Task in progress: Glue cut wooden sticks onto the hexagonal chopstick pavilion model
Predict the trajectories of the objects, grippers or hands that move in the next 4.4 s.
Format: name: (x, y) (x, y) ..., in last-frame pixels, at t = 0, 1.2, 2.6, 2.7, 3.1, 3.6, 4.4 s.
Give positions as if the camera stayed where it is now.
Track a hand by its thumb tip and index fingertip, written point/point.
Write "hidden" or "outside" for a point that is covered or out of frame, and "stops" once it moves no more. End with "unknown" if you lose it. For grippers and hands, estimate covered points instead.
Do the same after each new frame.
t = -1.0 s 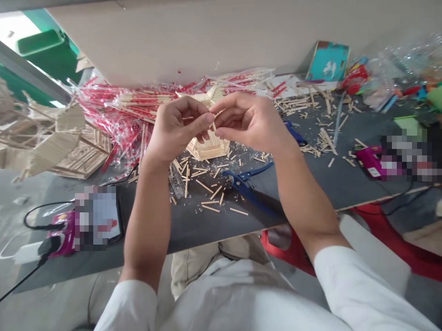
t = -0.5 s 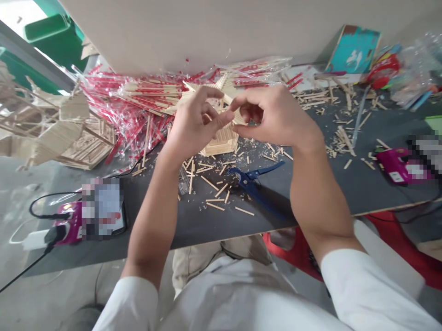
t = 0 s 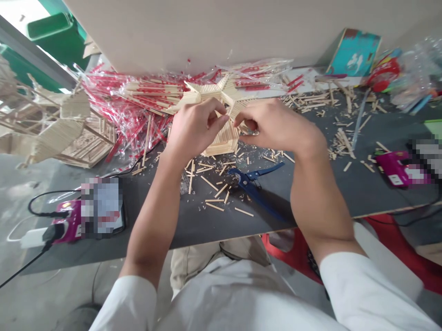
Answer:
short wooden stick: (230, 118) (238, 126) (234, 131) (234, 129) (237, 126) (236, 126) hidden
left hand: (226, 119)/(225, 114) (237, 124)/(239, 123) (240, 129)/(236, 121) (239, 126)/(236, 121) (235, 120)/(234, 121) (233, 120)/(232, 120) (231, 155)/(235, 123)
right hand: (242, 137)/(237, 130) (239, 141)/(240, 128) (239, 139)/(239, 129) (239, 139)/(239, 129) (239, 140)/(240, 129) (239, 140)/(240, 129) (279, 119)/(284, 110)

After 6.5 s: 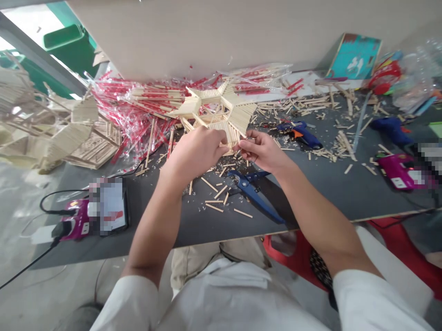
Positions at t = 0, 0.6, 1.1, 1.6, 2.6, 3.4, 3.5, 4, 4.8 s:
left hand: (228, 146)/(226, 146) (235, 150)/(237, 135) (232, 154)/(235, 137) (230, 155)/(235, 138) (232, 155)/(235, 134) (230, 147)/(229, 139) (231, 144)/(223, 151) (238, 147)/(237, 151) (241, 139)/(241, 146)
right hand: (239, 144)/(245, 140) (239, 142)/(244, 139) (239, 143)/(244, 139) (240, 143)/(243, 140) (238, 141)/(243, 141) (238, 139)/(237, 149) (238, 140)/(237, 149) (239, 140)/(243, 151) (238, 142)/(244, 153)

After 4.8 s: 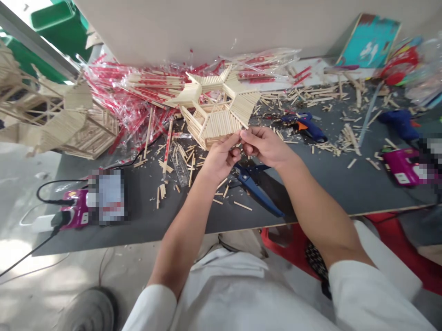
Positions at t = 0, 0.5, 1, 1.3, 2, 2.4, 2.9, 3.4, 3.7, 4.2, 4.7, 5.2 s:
short wooden stick: (241, 135) (260, 130) (240, 123) (241, 125) (241, 129) stops
right hand: (240, 133)/(246, 145) (256, 134)/(267, 140) (236, 121)/(239, 119) (237, 123)/(240, 120) (234, 126)/(241, 121) (232, 126)/(241, 120) (232, 124)/(241, 121) (234, 126)/(240, 120) (235, 126)/(240, 120) (237, 125)/(239, 120) (235, 125)/(240, 119) (243, 123)/(245, 119)

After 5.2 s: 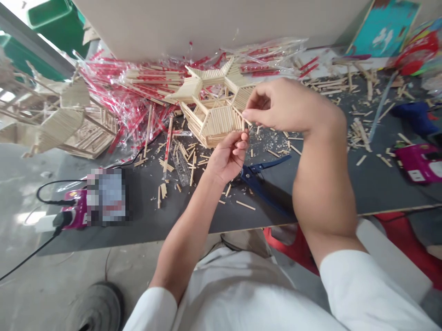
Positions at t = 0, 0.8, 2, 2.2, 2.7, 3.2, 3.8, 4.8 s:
short wooden stick: (244, 125) (221, 158) (222, 154) (221, 153) (222, 153) (222, 153) (223, 155) (226, 156)
left hand: (242, 133)/(244, 130) (222, 161)/(221, 162) (224, 156)/(221, 156) (221, 155)/(219, 156) (223, 156)/(218, 151) (222, 156)/(223, 153) (221, 156)/(223, 157) (221, 161)/(224, 157)
right hand: (246, 119)/(248, 115) (220, 159)/(225, 160) (223, 155)/(226, 155) (222, 155)/(225, 157) (221, 153)/(226, 154) (222, 156)/(226, 154) (227, 155)/(224, 156) (261, 189)/(264, 165)

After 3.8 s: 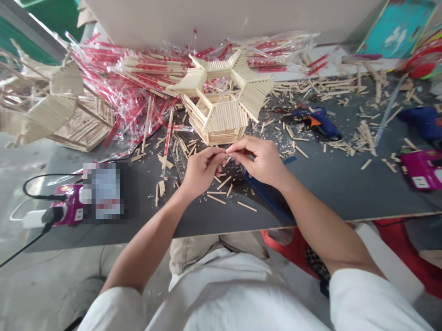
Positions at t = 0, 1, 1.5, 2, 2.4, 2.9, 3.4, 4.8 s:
blue-handled cutting pliers: (263, 188) (259, 178) (263, 171) (244, 171) (242, 171) (242, 173) (243, 174) (242, 170)
left hand: (224, 154)/(226, 155) (224, 159)/(227, 155) (227, 162)/(228, 158) (225, 163)/(226, 160) stops
right hand: (231, 154)/(227, 155) (264, 189)/(268, 165) (264, 183)/(273, 191) (247, 185)/(245, 185) (245, 187)/(243, 184) (243, 190)/(239, 184) (245, 191)/(239, 184) (246, 184)/(249, 194)

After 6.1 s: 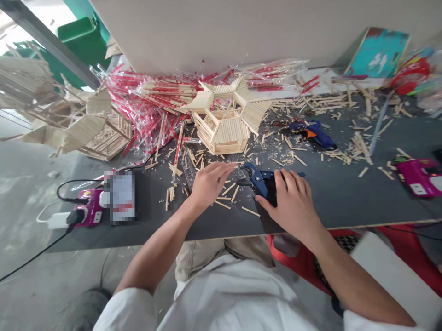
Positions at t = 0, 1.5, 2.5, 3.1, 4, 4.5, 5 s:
short wooden stick: (237, 165) (238, 166) (237, 166) (228, 162) (223, 160) stops
blue hot glue gun with orange trigger: (316, 133) (317, 130) (320, 115) (283, 177) (261, 163) stops
left hand: (231, 170)/(238, 166) (236, 175)/(238, 165) (237, 174)/(236, 164) (230, 166)/(227, 157) (226, 166)/(225, 158) stops
right hand: (261, 194)/(273, 172) (311, 133)/(330, 127) (302, 128)/(322, 119) (270, 173)/(278, 168) (259, 172)/(256, 162) (261, 173)/(258, 160) (262, 176)/(263, 165)

